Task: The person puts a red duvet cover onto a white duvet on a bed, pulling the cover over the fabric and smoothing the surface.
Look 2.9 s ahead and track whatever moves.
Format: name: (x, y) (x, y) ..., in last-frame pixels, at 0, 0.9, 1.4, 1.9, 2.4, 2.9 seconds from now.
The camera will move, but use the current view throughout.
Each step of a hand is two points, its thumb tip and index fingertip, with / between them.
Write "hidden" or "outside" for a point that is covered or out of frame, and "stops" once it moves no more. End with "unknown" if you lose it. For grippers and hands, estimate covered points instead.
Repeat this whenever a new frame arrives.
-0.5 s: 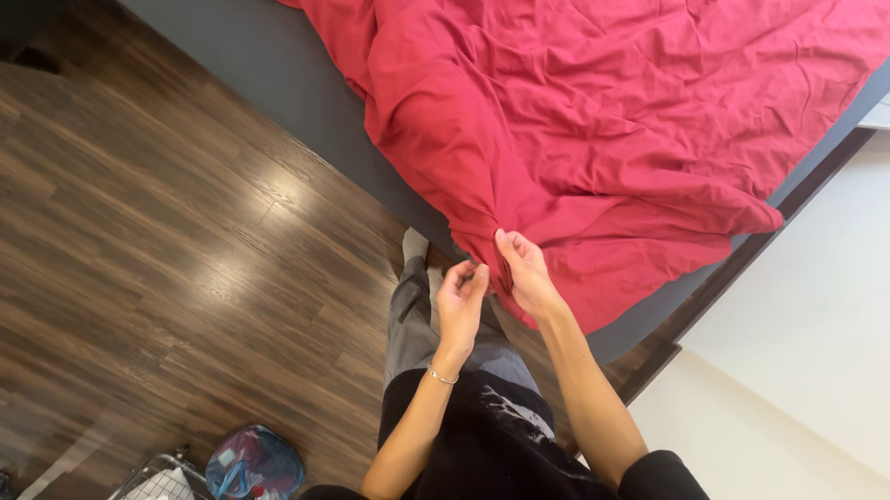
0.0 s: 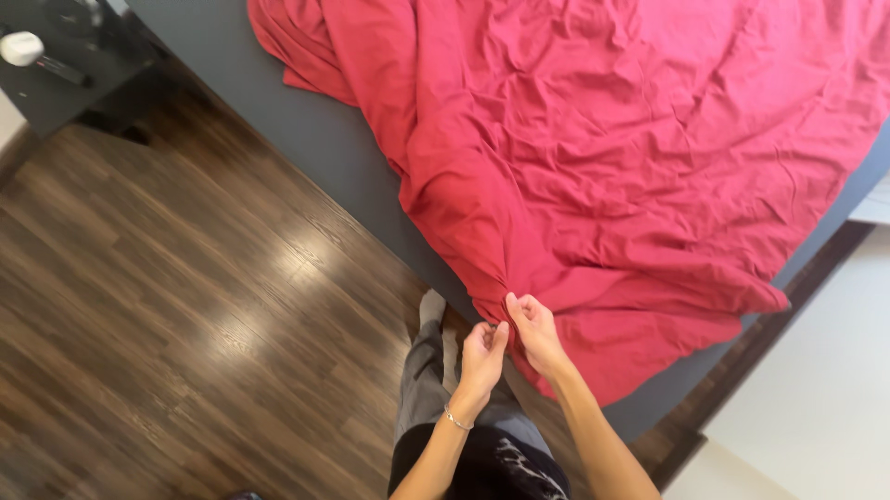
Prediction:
red duvet cover: (598, 160) (601, 157) (603, 174) (596, 179) (599, 189) (592, 168)
left hand: (504, 325)/(504, 333) (477, 318)/(495, 316) (489, 334)/(494, 324) (481, 343)/(485, 324) (488, 346)/(493, 329) (505, 328)/(511, 311)
right hand: (512, 298)/(514, 312) (501, 283)/(496, 296) (486, 281)/(482, 295) (552, 233)/(559, 255) (562, 246)/(559, 272) (554, 378)/(528, 364)

